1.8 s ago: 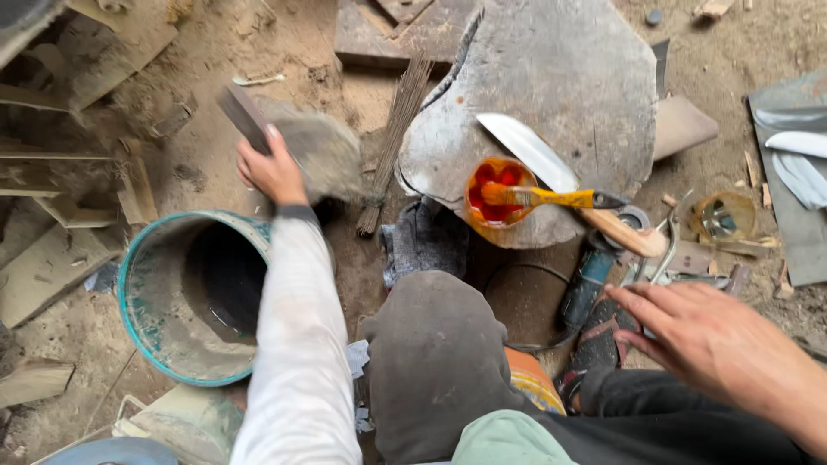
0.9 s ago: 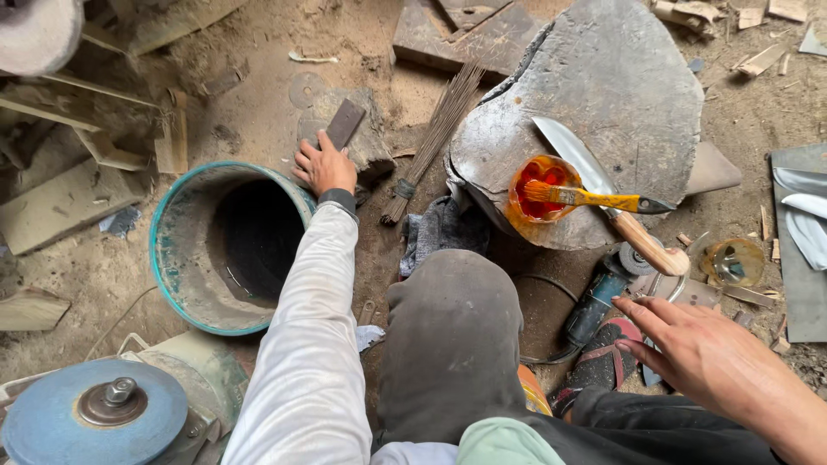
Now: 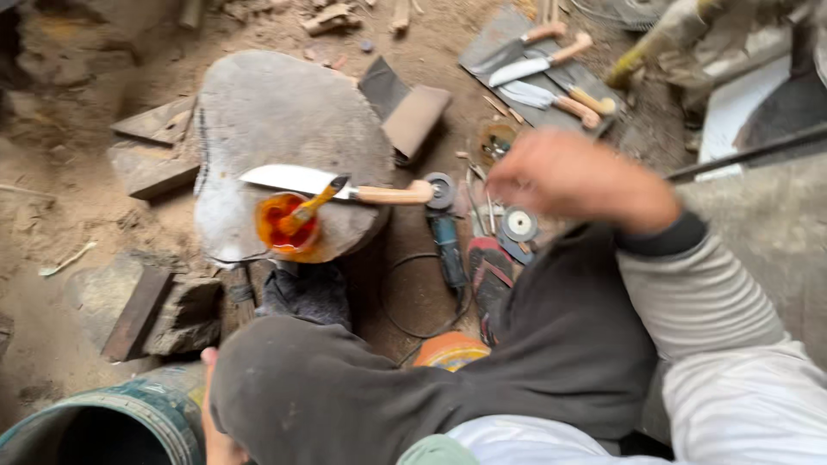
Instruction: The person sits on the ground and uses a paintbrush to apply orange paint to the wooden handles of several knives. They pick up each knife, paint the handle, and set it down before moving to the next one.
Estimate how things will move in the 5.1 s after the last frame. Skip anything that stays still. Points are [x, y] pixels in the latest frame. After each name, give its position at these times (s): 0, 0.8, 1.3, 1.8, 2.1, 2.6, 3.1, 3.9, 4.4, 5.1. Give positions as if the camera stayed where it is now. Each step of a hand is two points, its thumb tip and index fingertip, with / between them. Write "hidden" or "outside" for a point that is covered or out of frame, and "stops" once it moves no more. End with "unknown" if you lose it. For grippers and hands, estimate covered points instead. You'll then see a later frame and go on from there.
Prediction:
knife with curved wooden handle: [336, 187] [336, 187] [355, 170] [298, 121] [253, 195] [158, 225] [145, 218] [136, 206] [131, 216] [121, 228]
yellow-handled paintbrush: [313, 205] [313, 205] [313, 205] [313, 205] [313, 205] [313, 205] [343, 177] [336, 173] [350, 180] [356, 176]
thin pale stick: [501, 151] [569, 135] [557, 146] hidden hidden hidden hidden hidden hidden hidden
left hand: [233, 358]/[234, 342] [321, 358]/[304, 327] [114, 148]/[81, 142] [108, 164]/[165, 109] [4, 206]/[102, 127] outside outside outside/[16, 205] outside/[27, 207] outside/[5, 229]
right hand: [501, 200]/[489, 189] [569, 146]/[569, 126] [404, 191]/[403, 169] [379, 164]/[379, 139] [351, 211]/[334, 181] [364, 123]/[385, 77] [355, 156]/[358, 153] [346, 154]/[354, 152] [358, 158]/[364, 155] [359, 157]/[366, 158]

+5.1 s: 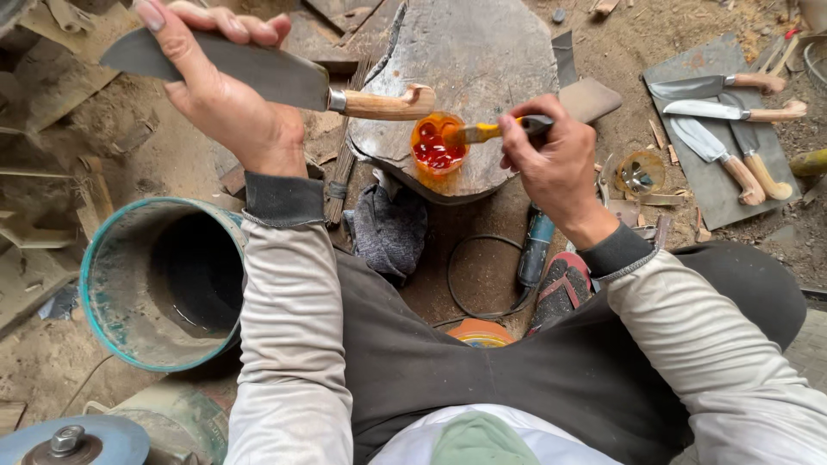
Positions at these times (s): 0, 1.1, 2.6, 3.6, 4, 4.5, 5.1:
knife with curved wooden handle: [278, 80] [284, 76] [337, 89] [343, 89] [331, 89] [320, 92] [305, 91]
yellow-handled paintbrush: [495, 130] [507, 125] [519, 97] [506, 102] [533, 109] [558, 100] [568, 95]
left hand: [140, 14]/[208, 30] [123, 17]/[187, 32] [196, 20]/[258, 45] [202, 23]/[265, 48] [186, 24]/[248, 46] [173, 21]/[233, 42] [158, 24]/[209, 41]
right hand: [505, 115]/[507, 119] [528, 113]/[525, 117] [580, 86]/[564, 94] [560, 88]/[546, 95] [580, 95]/[574, 96] [609, 92]/[598, 92] [618, 79]/[608, 86]

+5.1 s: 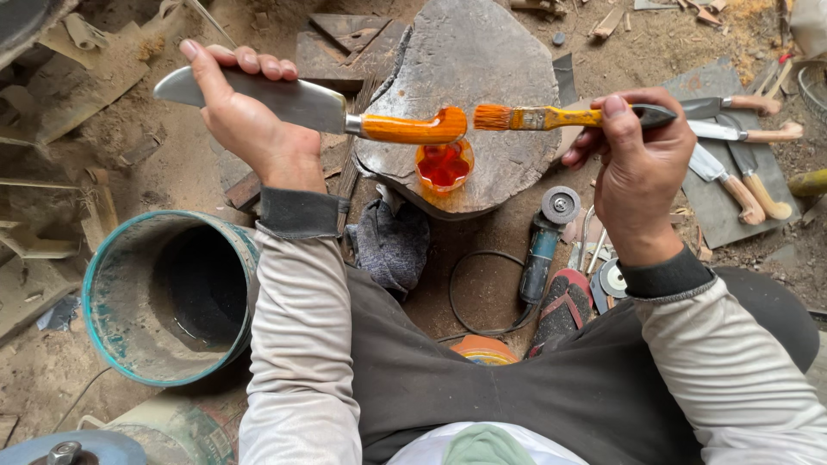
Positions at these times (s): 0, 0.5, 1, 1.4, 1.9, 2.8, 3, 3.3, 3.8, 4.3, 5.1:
knife with curved wooden handle: [317, 110] [339, 111] [339, 111] [331, 110] [321, 113] [319, 113] [319, 112] [322, 111] [350, 130] [358, 123] [358, 121]
yellow-handled paintbrush: [571, 118] [484, 138] [480, 141] [514, 139] [570, 125] [506, 167] [557, 144] [558, 142] [526, 150] [499, 164] [523, 167]
left hand: [180, 47]/[226, 63] [219, 53]/[262, 71] [214, 57]/[260, 75] [199, 59]/[244, 79] [187, 65]/[230, 84] [200, 74]/[224, 88] [187, 58]/[220, 77] [174, 31]/[222, 54] [216, 41]/[290, 78] [217, 42]/[297, 81] [234, 49]/[309, 87]
right hand: [619, 102]/[610, 108] [529, 134]/[521, 131] [518, 139]/[511, 133] [551, 135]/[546, 137] [615, 122]/[605, 128] [516, 187]/[527, 176] [570, 155]/[574, 149] [585, 143]/[579, 144] [579, 140]/[569, 146] [536, 158]/[532, 160] [543, 152]/[545, 161]

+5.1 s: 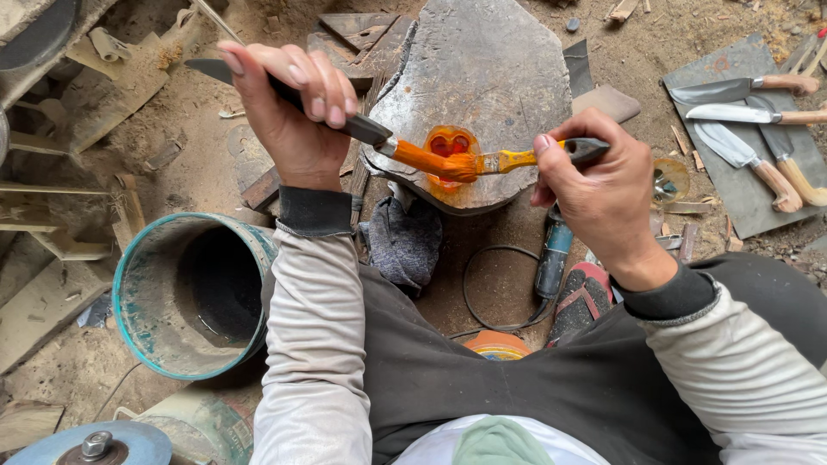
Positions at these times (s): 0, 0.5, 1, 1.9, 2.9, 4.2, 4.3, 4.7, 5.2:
knife with curved wooden handle: [349, 123] [353, 128] [338, 127] [314, 112] [327, 113] [308, 113] [307, 108] [318, 107] [351, 115]
yellow-handled paintbrush: [521, 159] [513, 151] [523, 148] [538, 126] [534, 140] [491, 144] [491, 142] [546, 121] [505, 122]
left hand: [222, 62]/[299, 92] [257, 77]/[328, 103] [199, 76]/[284, 103] [147, 74]/[190, 71] [185, 88]/[218, 63] [172, 61]/[199, 38] [175, 60]/[201, 42] [192, 56]/[221, 39] [229, 61]/[260, 43]
right hand: [540, 142]/[543, 151] [528, 126]/[535, 141] [545, 126]/[548, 137] [580, 114]/[578, 126] [568, 124]/[562, 130] [500, 130]/[508, 134] [501, 131]/[507, 134] [577, 103]/[576, 109] [549, 113]/[550, 112]

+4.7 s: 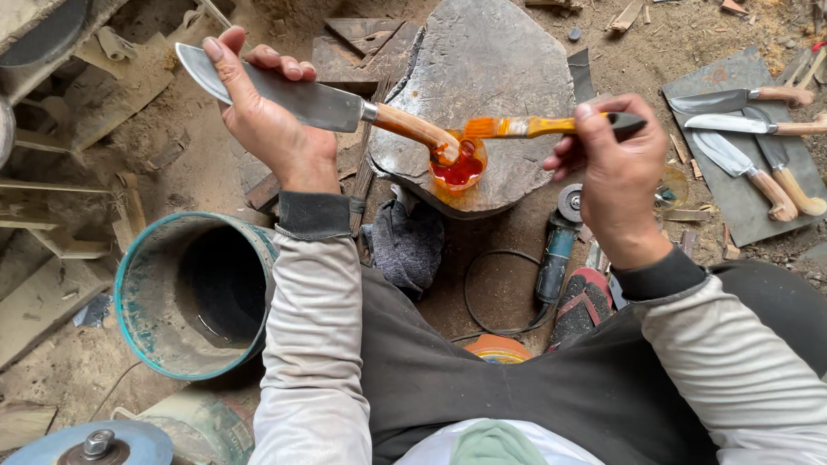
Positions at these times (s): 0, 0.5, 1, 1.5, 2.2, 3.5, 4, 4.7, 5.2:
knife with curved wooden handle: [329, 108] [362, 117] [366, 118] [367, 119] [388, 126] [384, 132] [379, 135] [347, 118] [300, 113]
yellow-handled paintbrush: [552, 127] [513, 126] [522, 129] [518, 137] [524, 153] [541, 125] [544, 128] [547, 136] [485, 159]
left hand: [210, 55]/[237, 39] [246, 60]/[276, 45] [251, 62]/[280, 47] [252, 62]/[283, 47] [302, 45]/[343, 28] [290, 54]/[334, 43] [260, 62]/[306, 47] [211, 69]/[234, 39] [162, 88]/[181, 54]
right hand: [583, 110]/[582, 115] [557, 118]/[557, 118] [562, 124]/[565, 125] [555, 132]/[560, 138] [540, 150]/[545, 137] [579, 101]/[588, 110] [589, 101]/[593, 111] [573, 125]/[585, 129] [482, 152]/[492, 153]

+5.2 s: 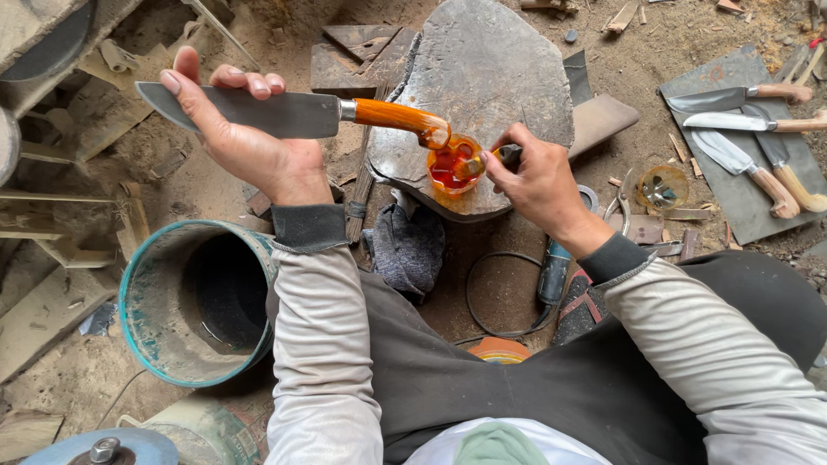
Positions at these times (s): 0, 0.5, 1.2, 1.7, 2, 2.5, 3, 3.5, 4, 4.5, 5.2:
knife with curved wooden handle: [304, 115] [317, 113] [338, 116] [335, 116] [329, 117] [330, 118] [334, 114] [334, 116] [322, 113] [335, 136] [343, 138]
yellow-handled paintbrush: [487, 160] [539, 126] [550, 131] [528, 145] [556, 143] [549, 142] [529, 164] [482, 203] [555, 156] [553, 143] [548, 159]
left hand: [167, 91]/[186, 57] [192, 80]/[213, 51] [211, 79]/[234, 53] [203, 83]/[227, 59] [199, 91]/[220, 68] [202, 90]/[223, 71] [208, 97]/[226, 80] [208, 104]/[230, 90] [181, 83]/[203, 54] [168, 94]/[224, 89] [174, 96]/[247, 101]
right hand: [485, 153]/[495, 154] [566, 111]/[572, 118] [578, 122]/[589, 131] [547, 142]/[559, 140] [579, 135]/[591, 139] [574, 136]/[587, 134] [532, 173]/[550, 165] [482, 226]/[500, 222] [570, 165]/[586, 157] [600, 136]/[602, 142] [589, 154]/[590, 159]

